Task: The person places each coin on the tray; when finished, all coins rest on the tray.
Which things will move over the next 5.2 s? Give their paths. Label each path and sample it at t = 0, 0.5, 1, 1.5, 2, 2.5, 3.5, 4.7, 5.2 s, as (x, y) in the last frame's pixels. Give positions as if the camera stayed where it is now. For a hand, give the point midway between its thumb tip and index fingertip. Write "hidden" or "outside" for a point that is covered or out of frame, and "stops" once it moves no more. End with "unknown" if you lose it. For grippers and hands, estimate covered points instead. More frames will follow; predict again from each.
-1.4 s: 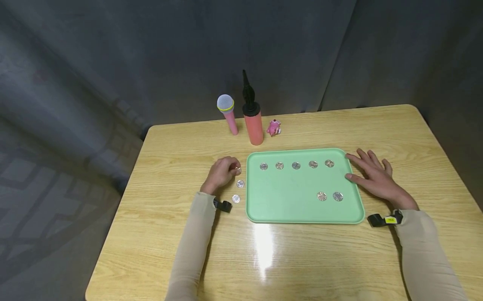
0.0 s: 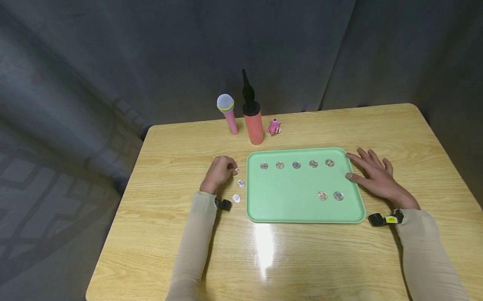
silver coin: (236, 171) (235, 171) (232, 171) (233, 168) (236, 164) (245, 163) (277, 172) (304, 196) (305, 195)
left hand: (239, 171) (238, 172) (235, 170) (234, 167) (237, 162) (247, 160) (279, 170) (311, 196) (313, 197)

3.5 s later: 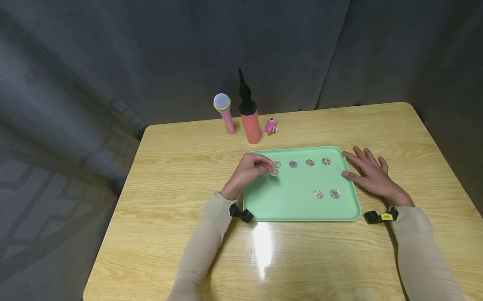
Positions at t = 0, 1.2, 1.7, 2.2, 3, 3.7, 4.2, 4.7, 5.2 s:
silver coin: (273, 171) (301, 194) stops
left hand: (276, 168) (307, 194) (309, 196) (308, 192) (276, 167) (245, 169) (241, 177) stops

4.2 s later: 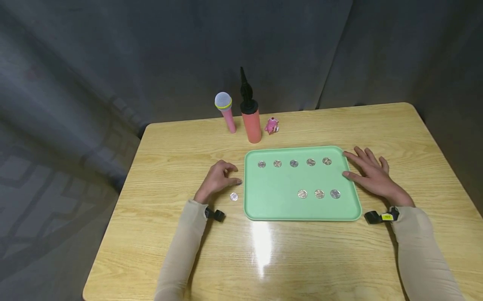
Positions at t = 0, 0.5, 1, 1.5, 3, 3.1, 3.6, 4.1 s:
silver coin: (238, 181) (238, 181) (238, 181) (237, 179) (235, 178) (234, 177) (237, 170) (256, 174)
left hand: (241, 176) (241, 176) (241, 177) (241, 181) (234, 176) (233, 175) (237, 170) (257, 172)

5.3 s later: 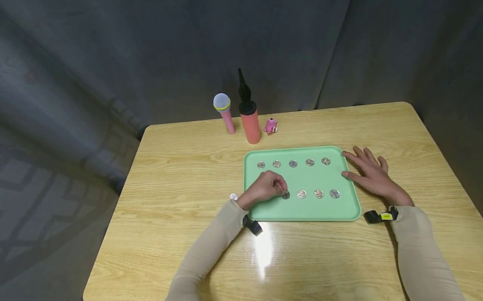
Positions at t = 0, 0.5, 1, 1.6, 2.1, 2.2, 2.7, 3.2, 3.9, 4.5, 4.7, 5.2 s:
left hand: (289, 194) (289, 195) (285, 188) (266, 172) (244, 173) (241, 176) (236, 186) (237, 197) (237, 200) (237, 200) (236, 199) (233, 194)

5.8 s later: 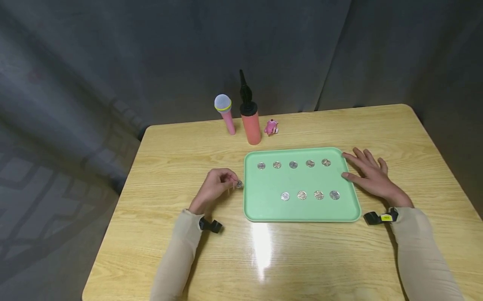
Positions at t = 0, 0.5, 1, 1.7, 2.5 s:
silver coin: (239, 185) (247, 180) (261, 180) (265, 197) (265, 197)
left hand: (239, 183) (249, 179) (262, 178) (268, 196) (267, 194)

